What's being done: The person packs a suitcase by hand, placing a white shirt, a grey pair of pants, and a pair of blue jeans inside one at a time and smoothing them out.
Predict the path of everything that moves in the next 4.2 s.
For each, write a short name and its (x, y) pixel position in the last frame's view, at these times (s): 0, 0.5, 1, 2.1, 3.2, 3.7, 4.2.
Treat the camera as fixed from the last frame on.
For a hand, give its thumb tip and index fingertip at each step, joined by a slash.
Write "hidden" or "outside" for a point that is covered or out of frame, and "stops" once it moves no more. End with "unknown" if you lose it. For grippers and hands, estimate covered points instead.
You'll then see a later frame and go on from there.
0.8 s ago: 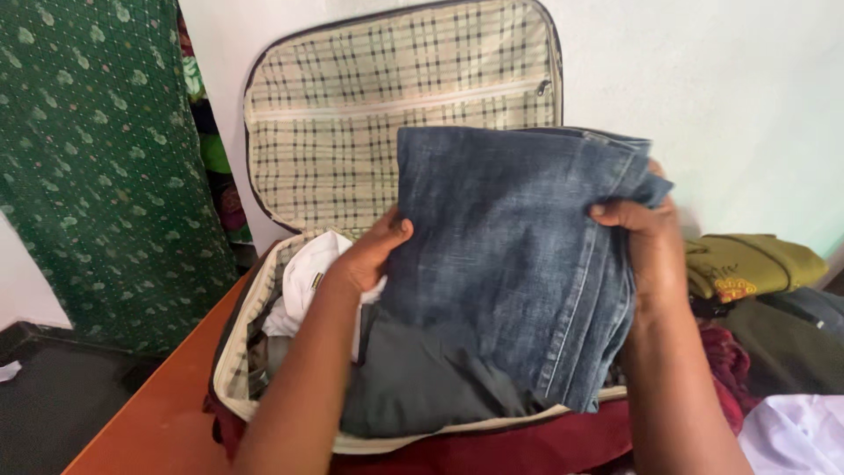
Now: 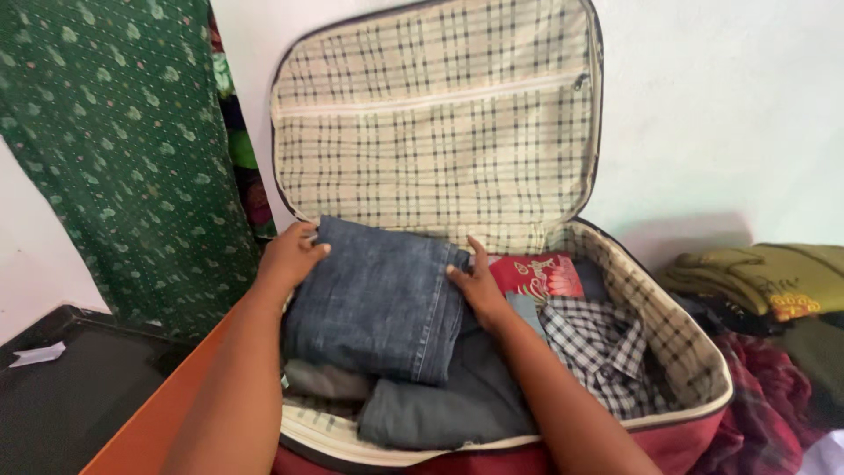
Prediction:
left hand: (330, 251)/(314, 227) (412, 270)/(389, 238) (393, 271)/(359, 246) (387, 268)/(362, 242) (409, 272)/(396, 248) (380, 263)/(352, 240) (477, 277)/(460, 260)
right hand: (448, 270)/(466, 241) (434, 290)/(441, 264) (425, 295)/(434, 265) (399, 327)/(409, 281) (402, 324)/(422, 276) (402, 321)/(422, 274) (464, 297)/(475, 260)

